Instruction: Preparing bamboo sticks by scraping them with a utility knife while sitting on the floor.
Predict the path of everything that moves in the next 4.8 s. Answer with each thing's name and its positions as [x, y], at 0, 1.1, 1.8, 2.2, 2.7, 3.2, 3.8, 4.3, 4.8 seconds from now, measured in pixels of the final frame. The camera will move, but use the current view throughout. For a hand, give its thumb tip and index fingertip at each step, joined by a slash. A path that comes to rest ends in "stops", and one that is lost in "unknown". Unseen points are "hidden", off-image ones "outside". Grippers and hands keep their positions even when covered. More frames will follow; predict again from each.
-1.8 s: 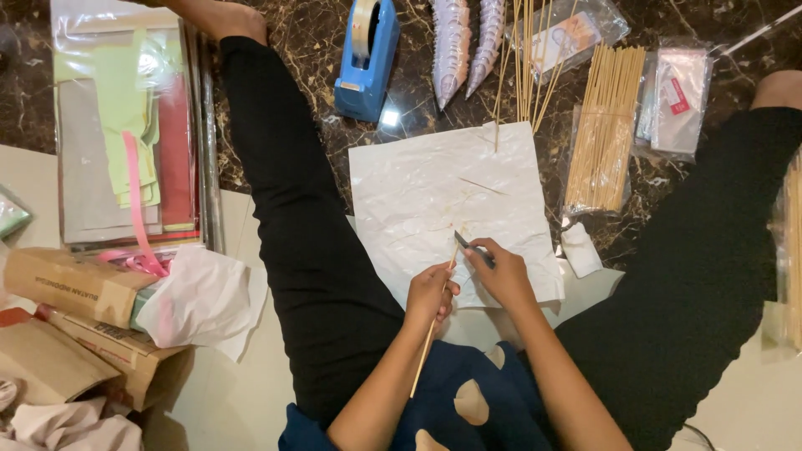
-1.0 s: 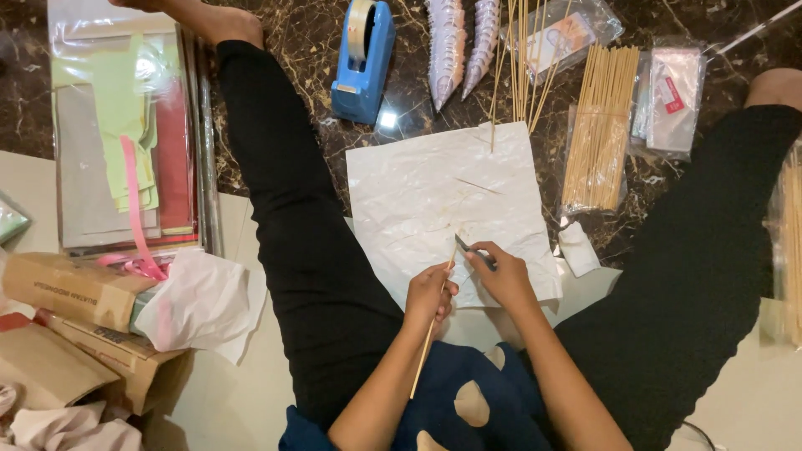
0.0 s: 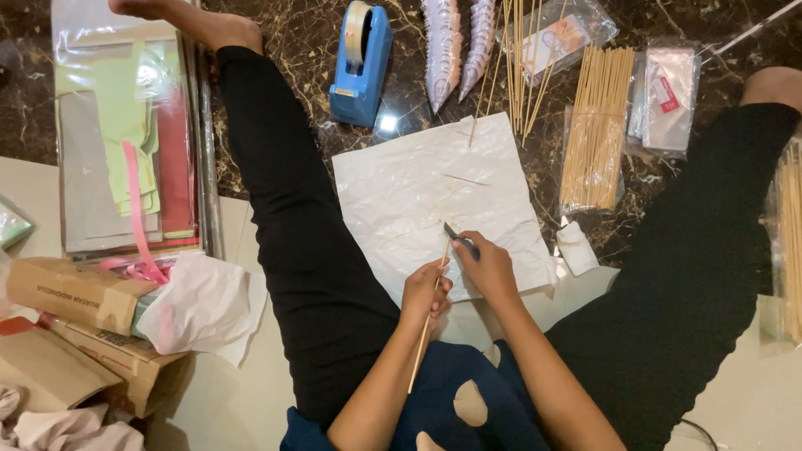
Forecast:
right hand: [454, 245]/[458, 238] [453, 231]/[459, 225] [469, 253]/[467, 247] [466, 249]/[464, 244] [464, 246]/[465, 240] [465, 249]/[466, 243] [458, 246]/[461, 240] [455, 243]/[458, 238] [455, 238]/[460, 232]

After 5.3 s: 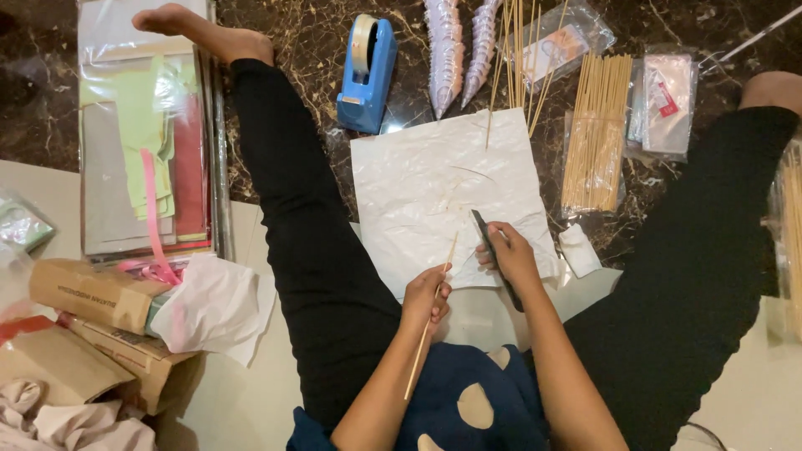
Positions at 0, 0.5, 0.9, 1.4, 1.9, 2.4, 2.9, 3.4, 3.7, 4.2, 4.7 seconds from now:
black utility knife: [497, 261] [490, 255] [485, 254] [483, 254] [482, 251] [487, 259] [488, 257] [487, 258] [483, 258] [481, 254] [503, 271]
left hand: [442, 275]/[448, 265] [445, 274]/[449, 265] [447, 274]/[451, 265] [447, 274]/[451, 266] [447, 277]/[452, 269] [448, 275]/[452, 267] [448, 275]/[453, 268] [448, 275]/[453, 267] [448, 275]/[452, 266] [446, 279]/[452, 270] [457, 283]/[472, 264]
right hand: [491, 230]/[485, 230] [474, 248]/[469, 243] [468, 248]/[463, 242] [466, 246]/[464, 242] [465, 244]/[465, 239] [468, 254]/[466, 248] [470, 251]/[469, 246] [469, 252]/[467, 247] [465, 250]/[465, 245] [463, 246]/[465, 241] [508, 236]/[492, 242]

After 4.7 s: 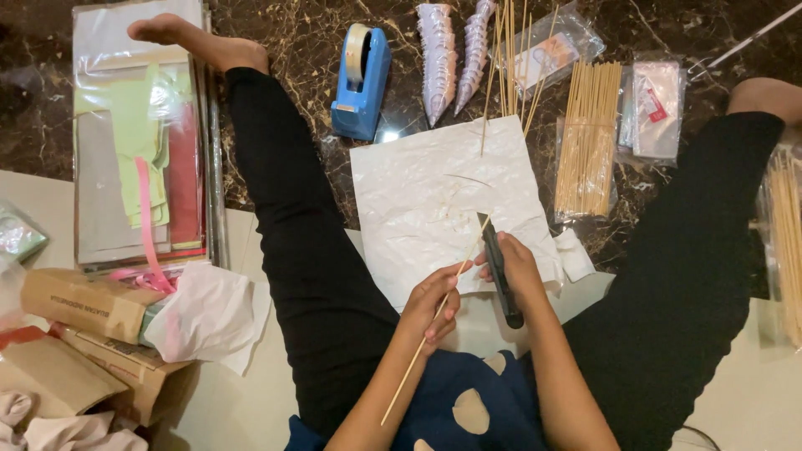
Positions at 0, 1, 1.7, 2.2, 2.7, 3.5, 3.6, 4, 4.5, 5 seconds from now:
thin bamboo stick: [436, 319] [455, 336] [493, 354] [501, 363] [501, 363] [465, 354] [455, 363] [425, 360] [432, 352] [431, 353]
black utility knife: [499, 271] [506, 265] [594, 280] [605, 294] [587, 291] [536, 298] [521, 294] [485, 278] [478, 279] [477, 280]
left hand: [453, 281]/[468, 263] [467, 304]/[493, 291] [491, 360]/[510, 337] [499, 381]/[512, 360] [511, 381]/[520, 348] [489, 301]/[500, 291] [481, 293]/[491, 289] [444, 273]/[448, 272] stops
right hand: [503, 236]/[488, 242] [505, 230]/[489, 238] [568, 282]/[563, 270] [578, 295]/[571, 282] [560, 293]/[554, 281] [518, 301]/[533, 279] [506, 296]/[514, 279] [467, 276]/[470, 267] [459, 276]/[460, 270] [459, 273]/[461, 271]

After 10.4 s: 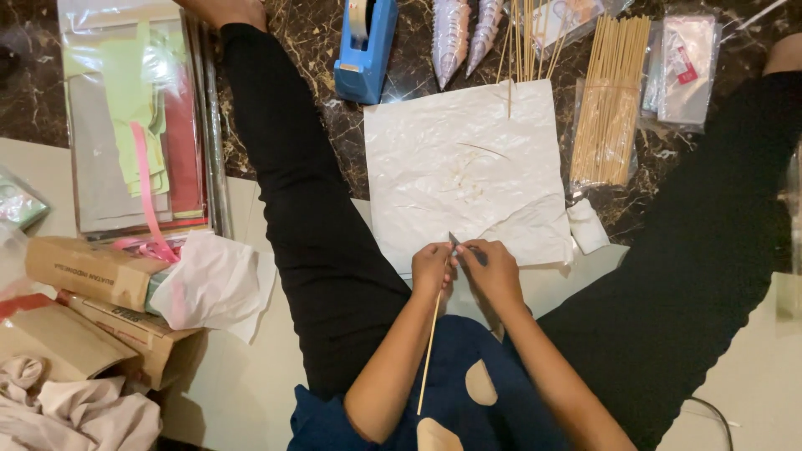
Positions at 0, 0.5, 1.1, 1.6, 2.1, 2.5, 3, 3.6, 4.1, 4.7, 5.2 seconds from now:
thin bamboo stick: [434, 328] [435, 323] [437, 326] [434, 323] [435, 323] [433, 323] [437, 341] [482, 372] [486, 377] [538, 136] [553, 81]
black utility knife: [480, 256] [478, 251] [481, 258] [481, 256] [480, 256] [477, 253] [519, 269] [591, 307] [599, 303] [632, 241] [574, 154]
white crumpled paper sheet: [467, 178] [467, 178] [467, 178] [467, 178] [467, 178] [467, 178] [467, 178] [467, 178] [467, 178] [467, 178] [451, 182]
left hand: [448, 248]/[452, 247] [448, 245]/[453, 245] [448, 245]/[452, 246] [448, 245]/[452, 245] [446, 245]/[451, 245] [446, 247]/[451, 246] [468, 265]/[482, 252] [500, 330]/[527, 333] [509, 331]/[540, 338] [379, 240]/[417, 240] [469, 290]/[447, 260]
right hand: [461, 246]/[464, 247] [458, 244]/[463, 243] [462, 249]/[465, 248] [460, 249]/[465, 248] [460, 248]/[463, 247] [458, 246]/[462, 246] [508, 239]/[496, 240] [541, 322]/[551, 282] [553, 311]/[562, 275] [624, 209]/[638, 200] [568, 132]/[579, 125]

